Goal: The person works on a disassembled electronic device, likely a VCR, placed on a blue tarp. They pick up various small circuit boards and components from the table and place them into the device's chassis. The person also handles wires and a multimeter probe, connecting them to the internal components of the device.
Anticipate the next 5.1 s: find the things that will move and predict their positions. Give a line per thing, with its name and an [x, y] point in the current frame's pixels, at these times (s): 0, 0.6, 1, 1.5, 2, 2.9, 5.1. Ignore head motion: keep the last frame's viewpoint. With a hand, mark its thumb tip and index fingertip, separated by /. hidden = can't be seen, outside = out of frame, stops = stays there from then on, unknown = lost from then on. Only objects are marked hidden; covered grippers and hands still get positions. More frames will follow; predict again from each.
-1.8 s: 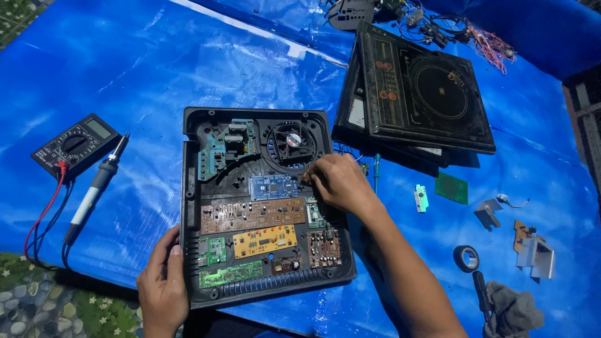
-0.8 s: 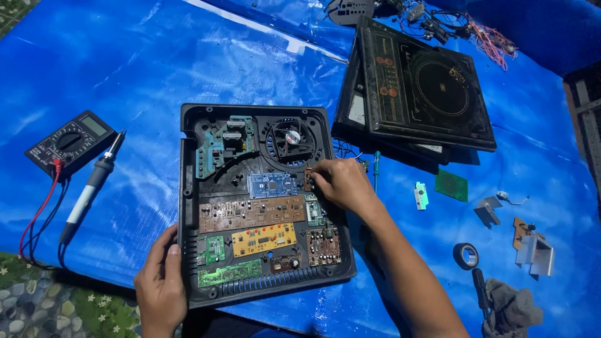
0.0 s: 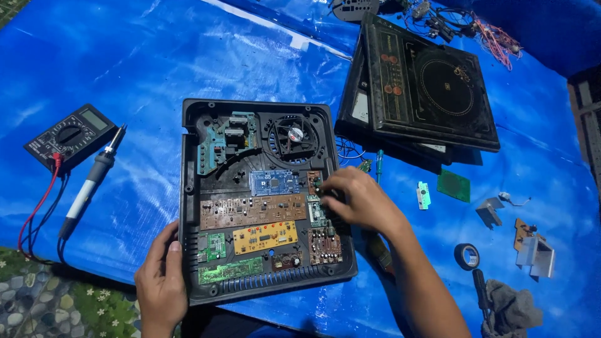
right hand: [322, 201]/[321, 191] [321, 217]/[322, 204] [321, 217]/[321, 203] [319, 193]/[321, 180] [322, 198]/[322, 182] [343, 198]/[342, 181] [441, 202]/[437, 194]

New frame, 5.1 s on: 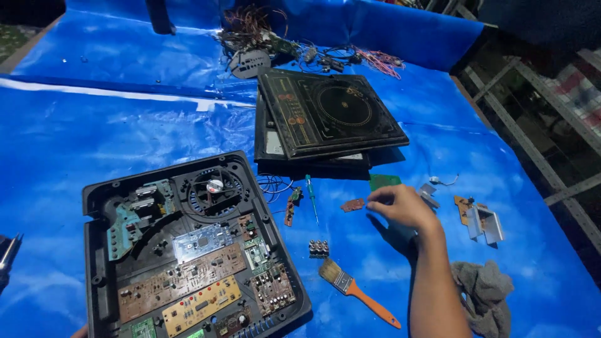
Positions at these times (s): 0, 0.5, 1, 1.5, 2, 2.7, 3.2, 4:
narrow brown circuit board strip: [289, 213] [289, 213] [289, 213] [286, 226] [292, 225] [283, 228] stops
small yellow circuit board: [296, 195] [299, 200] [301, 205] hidden hidden [333, 210] [327, 202] [305, 205]
right hand: [370, 204]/[365, 198] [306, 206]/[303, 198] [306, 205]/[298, 196] [295, 228]/[289, 221] [313, 226]/[304, 214] [341, 217]/[335, 210] [332, 208]/[328, 201] [312, 211]/[306, 204]

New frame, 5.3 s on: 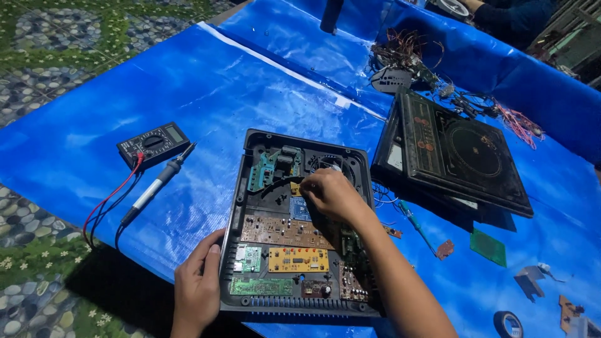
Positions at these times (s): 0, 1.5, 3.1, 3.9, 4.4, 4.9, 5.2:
small reddish-brown board with green back: [444, 250] [444, 250] [444, 250] [458, 244] hidden hidden hidden
right hand: [307, 192]/[302, 186] [304, 190]/[300, 185] [518, 262]/[521, 249] [452, 248]/[455, 231] [439, 226]/[444, 216] [403, 246]/[401, 230] [402, 241]/[401, 239]

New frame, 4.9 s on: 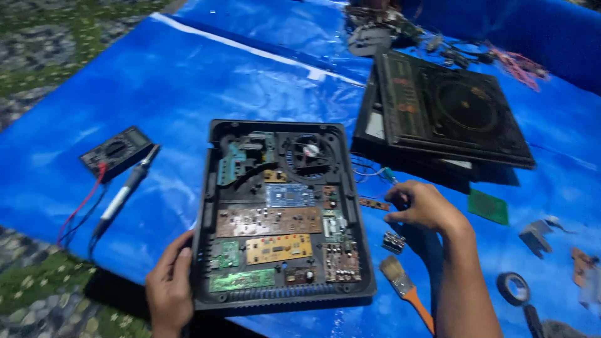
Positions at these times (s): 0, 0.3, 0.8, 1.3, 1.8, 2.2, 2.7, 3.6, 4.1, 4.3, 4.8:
narrow brown circuit board strip: [375, 204] [373, 207] [357, 170] [241, 199] [241, 201] [238, 201] stops
right hand: [387, 219]/[385, 203] [387, 214]/[386, 212] [371, 182]/[368, 176] [255, 197]/[253, 194] [255, 200]/[251, 199] [251, 206]/[248, 200] [250, 204]/[243, 200] [242, 204]/[240, 199] [245, 202]/[243, 198] stops

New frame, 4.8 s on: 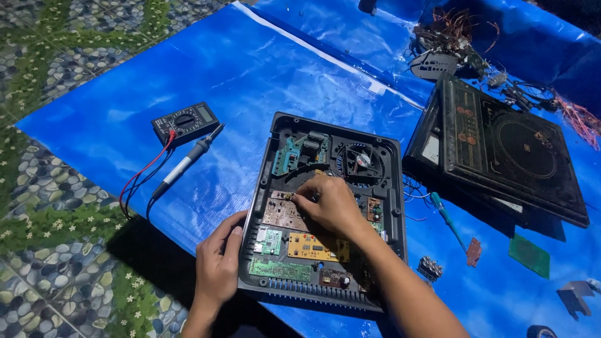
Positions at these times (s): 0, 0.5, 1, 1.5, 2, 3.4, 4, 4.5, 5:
small reddish-brown board with green back: [473, 252] [473, 252] [473, 252] [473, 252] [474, 246] [467, 237] stops
black connector block with metal sockets: [429, 269] [429, 269] [429, 269] [429, 269] [429, 269] [417, 281] [439, 220] [301, 178] [279, 185]
right hand: [295, 198]/[297, 195] [299, 194]/[301, 194] [309, 193]/[310, 188] [476, 234]/[483, 221] [469, 253]/[476, 249] [423, 277]/[415, 264] [446, 222]/[433, 207] [304, 184]/[292, 169] [283, 182]/[284, 175]

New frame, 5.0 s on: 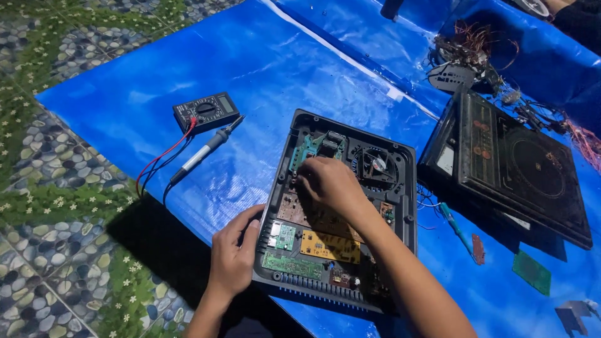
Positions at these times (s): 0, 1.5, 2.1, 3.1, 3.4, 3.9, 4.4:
black connector block with metal sockets: [297, 180] [303, 179] [312, 173] [304, 180] [305, 180] [307, 180] hidden
right hand: [302, 178]/[302, 171] [308, 181]/[307, 173] [316, 170]/[311, 167] [304, 189]/[300, 170] [304, 189]/[302, 172] [313, 173]/[305, 155] [292, 182]/[302, 178]

